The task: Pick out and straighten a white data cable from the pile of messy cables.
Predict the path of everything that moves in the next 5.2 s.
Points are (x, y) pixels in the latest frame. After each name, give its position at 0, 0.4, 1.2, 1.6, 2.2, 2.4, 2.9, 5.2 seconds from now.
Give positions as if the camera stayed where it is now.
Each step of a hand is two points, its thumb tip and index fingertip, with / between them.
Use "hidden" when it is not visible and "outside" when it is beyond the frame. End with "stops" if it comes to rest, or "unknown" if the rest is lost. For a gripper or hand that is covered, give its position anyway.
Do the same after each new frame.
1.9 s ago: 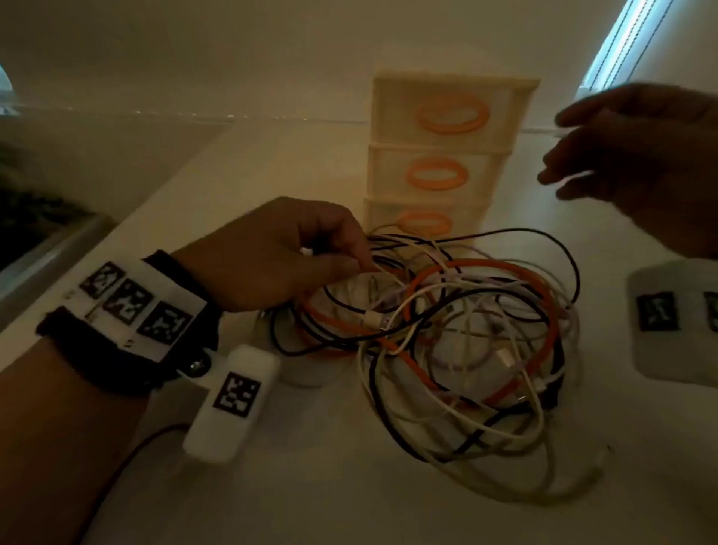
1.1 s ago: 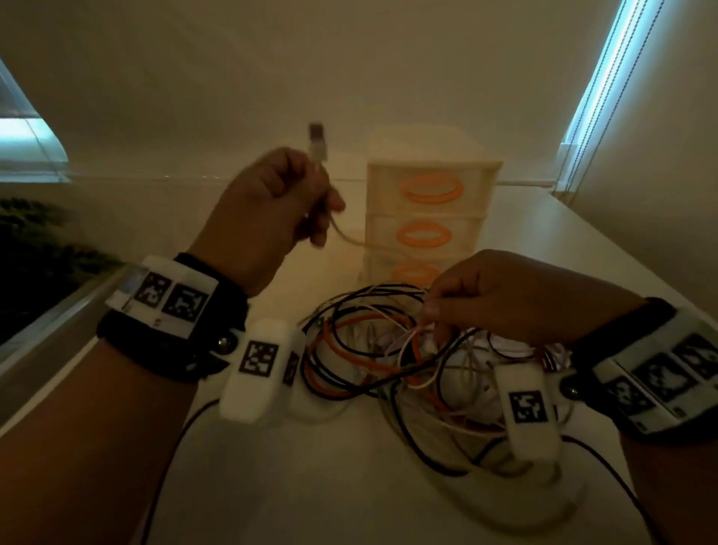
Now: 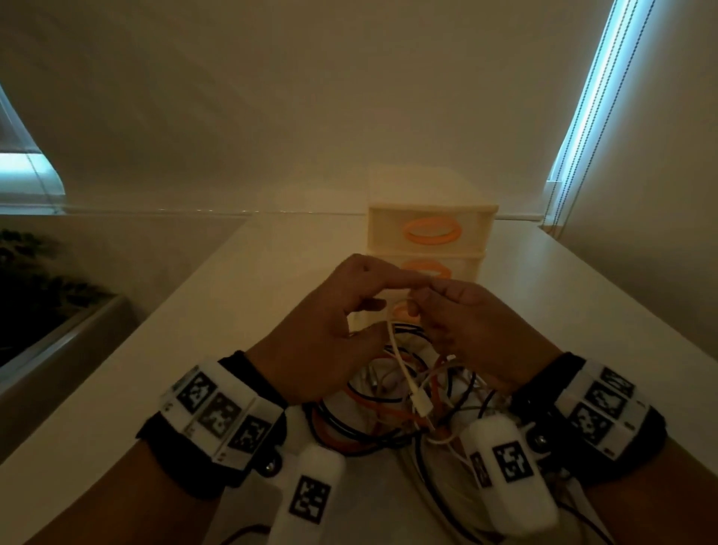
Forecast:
white USB data cable: (392, 326) (347, 290) (342, 322) (345, 350) (333, 303) (328, 288) (326, 299) hidden
left hand: (391, 326)/(422, 290) (240, 192)/(267, 252) (250, 205)/(273, 236) (344, 248)/(396, 244) (280, 226)/(331, 213) (243, 218)/(292, 198) (275, 208)/(342, 209) unknown
right hand: (413, 285)/(404, 314) (404, 308)/(397, 325) (399, 339)/(398, 361) (416, 271)/(408, 290) (381, 328)/(381, 349) (402, 317)/(405, 339) (391, 317)/(385, 335) unknown

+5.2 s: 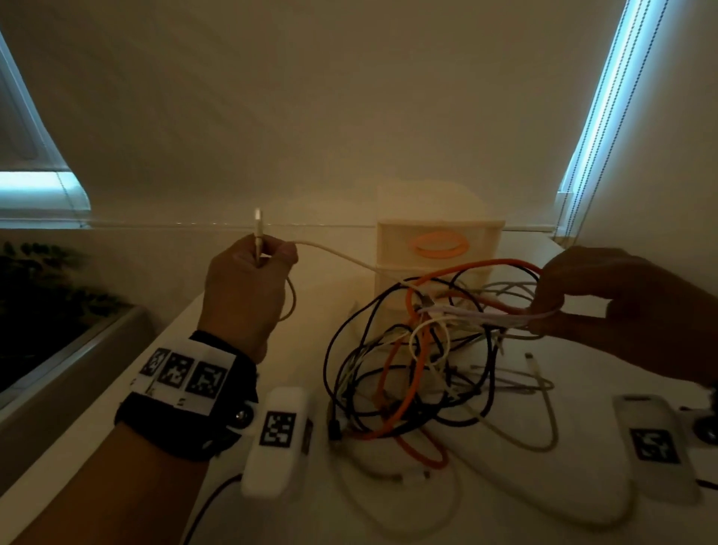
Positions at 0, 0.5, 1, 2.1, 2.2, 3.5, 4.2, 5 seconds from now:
white USB data cable: hidden hidden hidden (390, 264) (390, 263) (321, 235) (374, 200) (327, 174)
tangled pile of black, orange and white cables: hidden hidden hidden (405, 405) (405, 403) (416, 398) (405, 411) (413, 389)

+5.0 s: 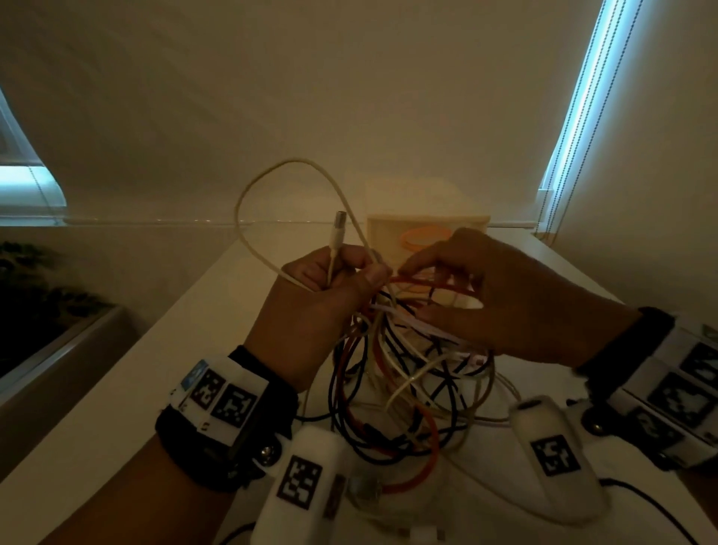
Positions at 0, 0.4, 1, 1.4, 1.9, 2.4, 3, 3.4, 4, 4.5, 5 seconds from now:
white USB data cable: (320, 169) (307, 163) (318, 166) (304, 153) (328, 167) (411, 136) (405, 165) (379, 259) (329, 357) (326, 336) (323, 303)
tangled pile of black, orange and white cables: (406, 376) (400, 347) (404, 379) (380, 380) (398, 381) (408, 362) (409, 360) (416, 405) stops
left hand: (380, 274)/(377, 279) (365, 272)/(360, 271) (374, 271)/(376, 272) (359, 260)/(367, 262) (393, 316)/(369, 318) (363, 304)/(332, 337) (362, 291)/(334, 329) (270, 213)/(294, 253) (226, 219)/(235, 247) (277, 235)/(293, 269) (237, 215)/(238, 245)
right hand: (415, 305)/(402, 274) (402, 279)/(411, 293) (400, 324)/(371, 284) (392, 303)/(380, 288) (395, 280)/(401, 289) (467, 238)/(463, 256) (484, 232)/(462, 244) (521, 241)/(518, 207) (392, 346)/(400, 356) (321, 386)/(318, 345) (361, 326)/(365, 354)

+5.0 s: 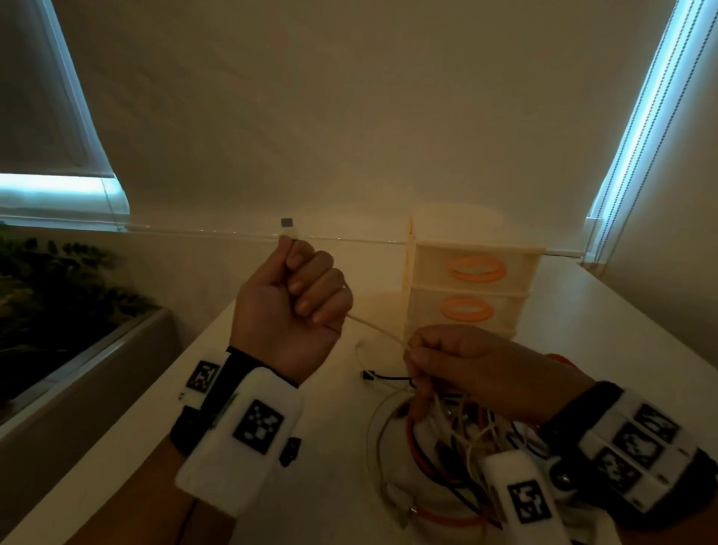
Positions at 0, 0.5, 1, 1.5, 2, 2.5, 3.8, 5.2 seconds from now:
white USB data cable: (376, 328) (391, 360) (392, 329) (378, 330) (410, 360) (396, 323) (460, 385) (440, 339)
tangled pile of black, orange and white cables: (466, 444) (466, 444) (466, 444) (466, 444) (466, 444) (466, 444) (508, 440) (475, 426)
left hand: (299, 238)/(300, 268) (396, 287)/(392, 328) (347, 268)/(354, 293) (340, 259)/(338, 287) (399, 295)/(403, 332) (352, 272)/(353, 305) (484, 416)/(471, 421) (469, 360)/(442, 378)
right hand: (411, 354)/(414, 383) (431, 276)/(435, 291) (416, 347)/(415, 364) (445, 344)/(453, 377) (439, 306)/(433, 315) (442, 352)/(440, 375) (512, 417)/(498, 402) (483, 372)/(476, 355)

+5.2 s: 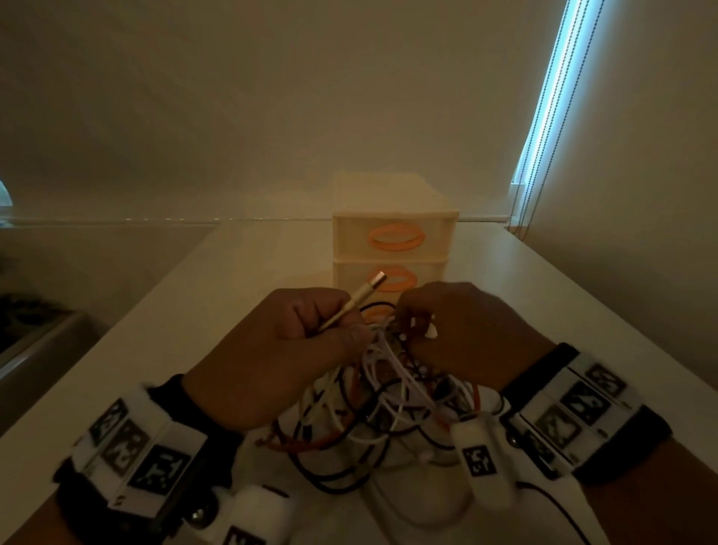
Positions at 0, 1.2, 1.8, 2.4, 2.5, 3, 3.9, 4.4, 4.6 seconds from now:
white USB data cable: (342, 312) (271, 301) (275, 302) (277, 258) (292, 273) (277, 285) (304, 270) (252, 232) (274, 234)
tangled pile of black, orange and white cables: (376, 399) (364, 358) (343, 388) (372, 383) (368, 392) (345, 398) (362, 416) (358, 371) (353, 385)
left hand: (371, 331)/(348, 353) (284, 259)/(282, 286) (288, 275)/(283, 295) (271, 263)/(264, 284) (297, 279)/(292, 297) (295, 259)/(290, 288) (360, 303)/(343, 326) (292, 252)/(294, 267) (313, 263)/(309, 280)
right hand: (404, 341)/(396, 324) (427, 461)/(422, 437) (350, 323)/(352, 319) (384, 292)/(405, 285) (379, 302)/(389, 285) (337, 308)/(365, 311) (361, 333)/(346, 294) (402, 283)/(414, 273) (382, 317)/(364, 283)

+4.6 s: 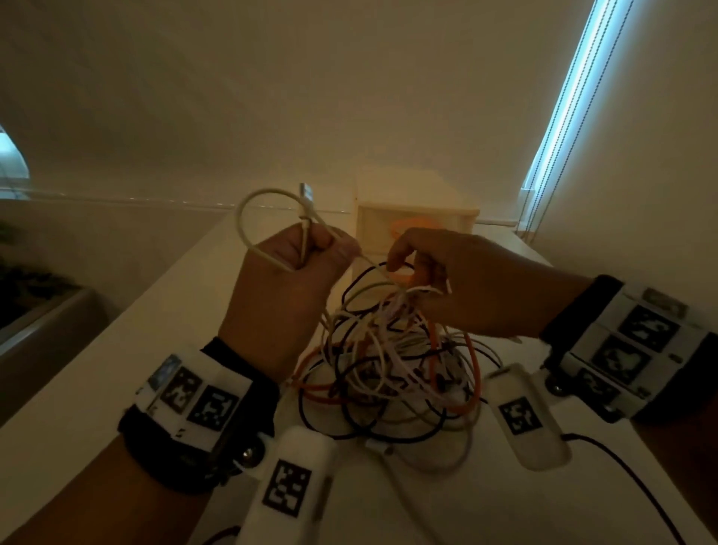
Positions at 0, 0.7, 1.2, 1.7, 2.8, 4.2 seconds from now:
white USB data cable: (312, 219) (303, 317) (321, 294) (338, 323) (323, 290) (287, 339)
tangled pile of black, orange and white cables: (387, 360) (388, 385) stops
left hand: (347, 249)/(341, 265) (247, 199)/(283, 241) (247, 204)/(260, 233) (339, 239)/(326, 295) (252, 203)/(262, 228) (263, 214)/(276, 254)
right hand: (407, 304)/(391, 271) (484, 248)/(470, 250) (340, 307)/(331, 322) (352, 223)/(374, 242) (375, 308)/(370, 335) (383, 341)/(374, 305)

